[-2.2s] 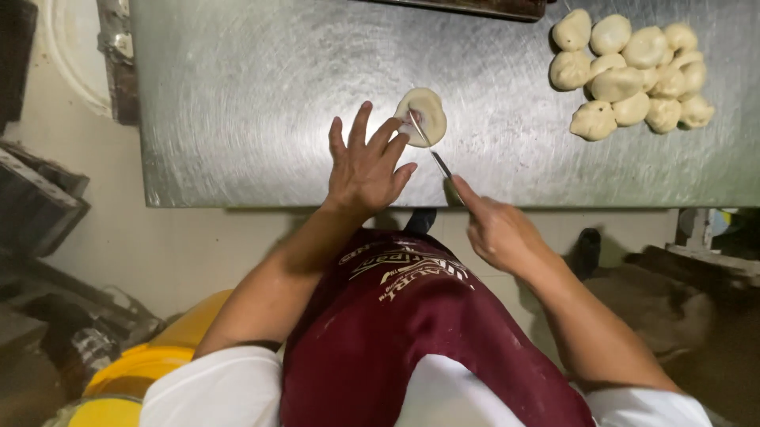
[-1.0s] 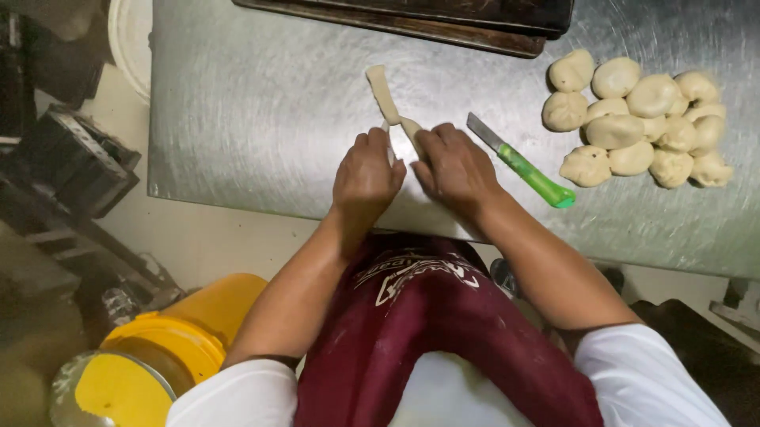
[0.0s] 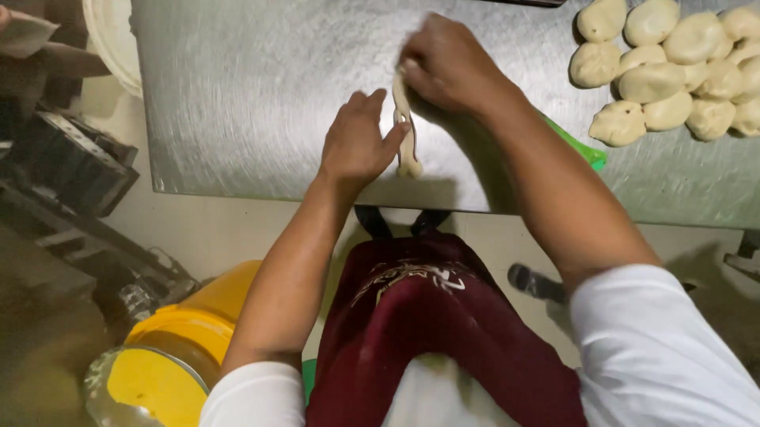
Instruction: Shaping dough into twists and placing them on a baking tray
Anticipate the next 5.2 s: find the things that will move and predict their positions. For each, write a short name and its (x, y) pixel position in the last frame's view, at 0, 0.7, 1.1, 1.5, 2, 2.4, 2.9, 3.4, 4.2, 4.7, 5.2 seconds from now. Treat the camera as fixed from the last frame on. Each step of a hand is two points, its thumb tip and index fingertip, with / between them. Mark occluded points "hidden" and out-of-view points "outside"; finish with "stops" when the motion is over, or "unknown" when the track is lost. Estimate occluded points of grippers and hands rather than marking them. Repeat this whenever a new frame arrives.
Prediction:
green-handled knife: (572, 142) (572, 142) (572, 142) (572, 142) (572, 142) (572, 142) (572, 142) (572, 142) (423, 134) (447, 138) (512, 138)
filled dough piece: (405, 125) (454, 109) outside outside stops
filled dough piece: (652, 21) (652, 21) (652, 21) (652, 21) (648, 25) outside (423, 106) (419, 113) (426, 112) (425, 116) (436, 112)
left hand: (403, 129)/(391, 111) (443, 91)/(434, 73) outside outside outside (427, 103)/(416, 81) (441, 159)/(445, 123) (460, 188)/(456, 137) (408, 163)/(409, 127) (423, 168)/(416, 135) (425, 85)/(422, 91)
right hand: (408, 73)/(402, 66) (477, 129)/(482, 98) outside outside (664, 25)/outside outside (445, 70)/(436, 51) (428, 65)/(417, 45) (439, 183)/(429, 130) (462, 197)/(454, 144) (528, 179)/(511, 139)

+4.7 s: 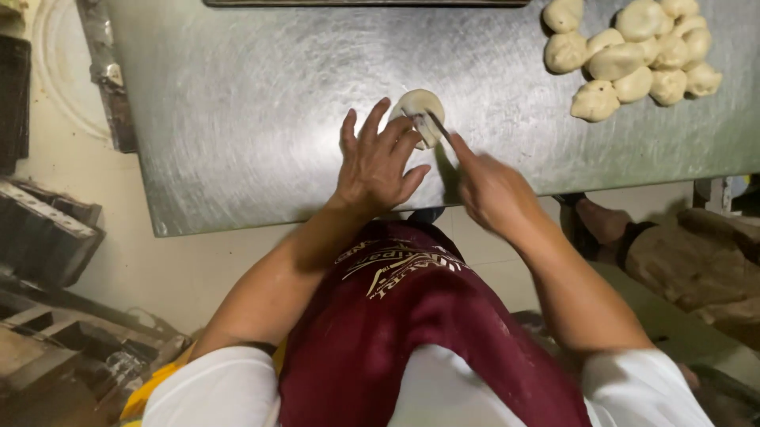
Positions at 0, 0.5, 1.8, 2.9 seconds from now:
green-handled knife: (445, 134) (502, 127) (520, 106) (520, 106)
filled dough piece: (419, 117) (432, 111) (402, 118) (503, 19)
left hand: (427, 166)/(415, 136) (420, 87)/(416, 93) (395, 149)/(375, 132) outside
right hand: (468, 187)/(452, 139) (525, 161)/(502, 127) (388, 71)/(384, 63) (516, 40)/(522, 14)

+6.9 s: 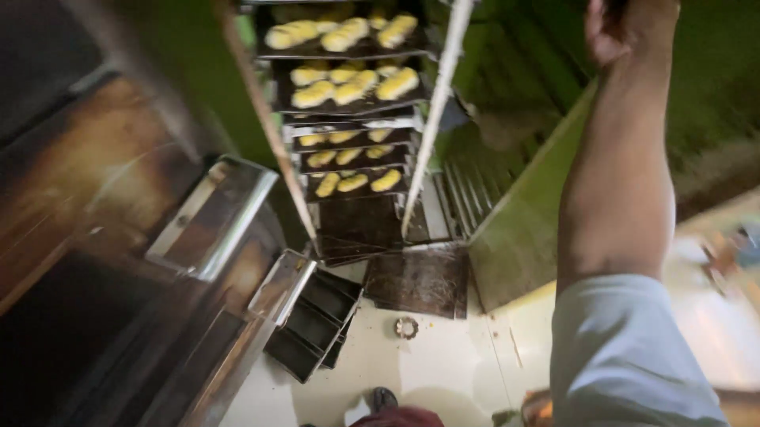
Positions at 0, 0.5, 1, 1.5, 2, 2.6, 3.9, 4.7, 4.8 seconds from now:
left hand: (301, 375)/(301, 365) outside outside outside outside unknown

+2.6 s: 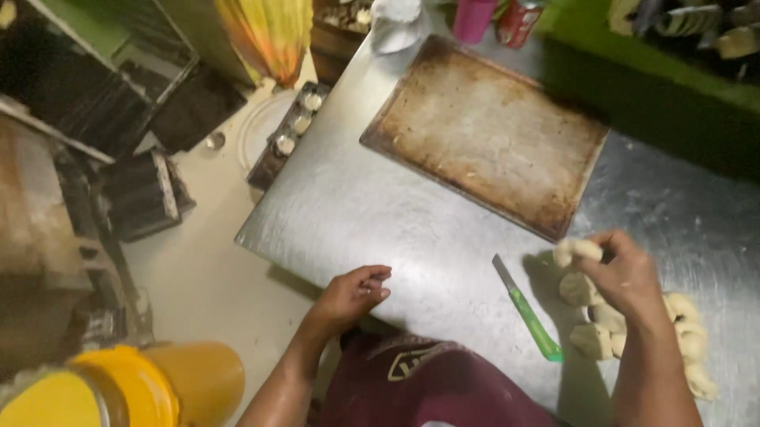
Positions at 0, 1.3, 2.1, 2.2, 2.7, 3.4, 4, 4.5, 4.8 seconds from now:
green-handled knife: (525, 308) (525, 308) (525, 308) (525, 308) (512, 306) (516, 318) (446, 307) (433, 281) (433, 309)
filled dough piece: (577, 251) (435, 270) (435, 270) (435, 270) (435, 270) (437, 278) (435, 274) stops
worn light metal baking tray: (487, 136) (487, 136) (483, 137) (476, 141) (531, 158) stops
left hand: (386, 291)/(389, 270) (438, 320)/(434, 284) (383, 103)/(364, 92) (386, 102)/(373, 97) (449, 129)/(427, 132) (453, 317)/(442, 263) (410, 278)/(416, 255) (419, 300)/(427, 279) (415, 293)/(417, 273)
right hand: (572, 262)/(582, 246) (471, 255)/(466, 237) (496, 344)/(502, 328) (501, 348)/(508, 333) (515, 347)/(519, 325) (514, 339)/(518, 307) (446, 352)/(450, 302) (439, 328)/(438, 282) (444, 369)/(441, 319)

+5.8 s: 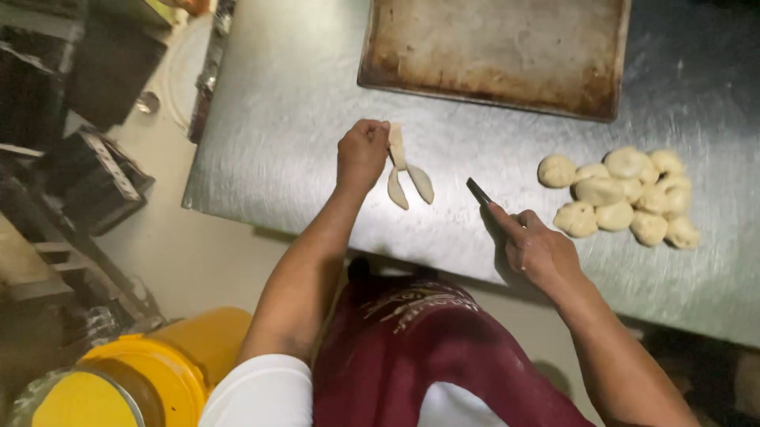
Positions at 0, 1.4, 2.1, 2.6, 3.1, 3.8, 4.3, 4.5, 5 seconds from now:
green-handled knife: (487, 202) (510, 218) stops
left hand: (390, 128)/(381, 126) (413, 212)/(395, 203) (367, 193)/(351, 135) outside (233, 19)/outside unknown
right hand: (516, 247)/(491, 208) (420, 162)/(420, 156) (421, 121)/(419, 116) (419, 122)/(417, 118) (425, 120)/(422, 115) (414, 119)/(417, 104) outside (749, 63)/outside (616, 274)/(631, 231)

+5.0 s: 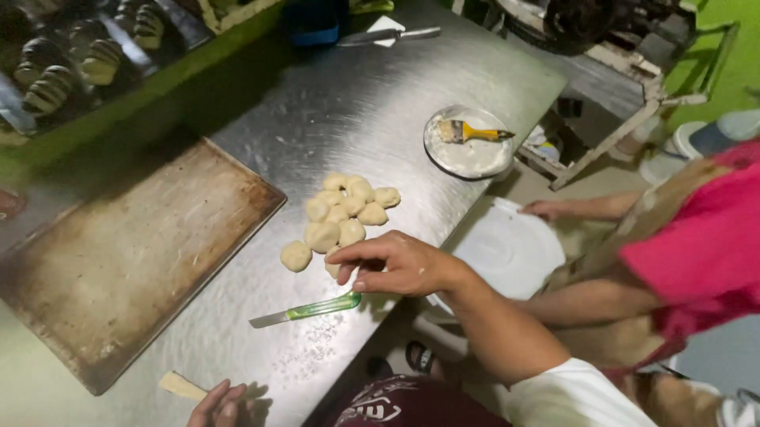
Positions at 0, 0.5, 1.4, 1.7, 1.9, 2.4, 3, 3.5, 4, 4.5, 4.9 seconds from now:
filled dough piece: (186, 387) (186, 387) (221, 398) (235, 386) (229, 380) (246, 392) (246, 391) (149, 337) (55, 262) (28, 261) (28, 261)
left hand: (230, 409)/(230, 388) (239, 398)/(237, 379) outside outside (205, 420)/(212, 420) (245, 386)/(231, 381) (235, 388)/(227, 373) (136, 341)/(127, 330) (34, 260)/(44, 250) (93, 270)/(44, 245) outside/(72, 426)
right hand: (355, 287)/(329, 261) (374, 309)/(355, 287) (192, 376)/(179, 381) (210, 362)/(202, 357) (221, 342)/(225, 333) (274, 363)/(265, 358) (275, 369)/(260, 360) (180, 338)/(172, 317) (81, 264)/(69, 253) (271, 190)/(273, 177) (343, 188)/(327, 178)

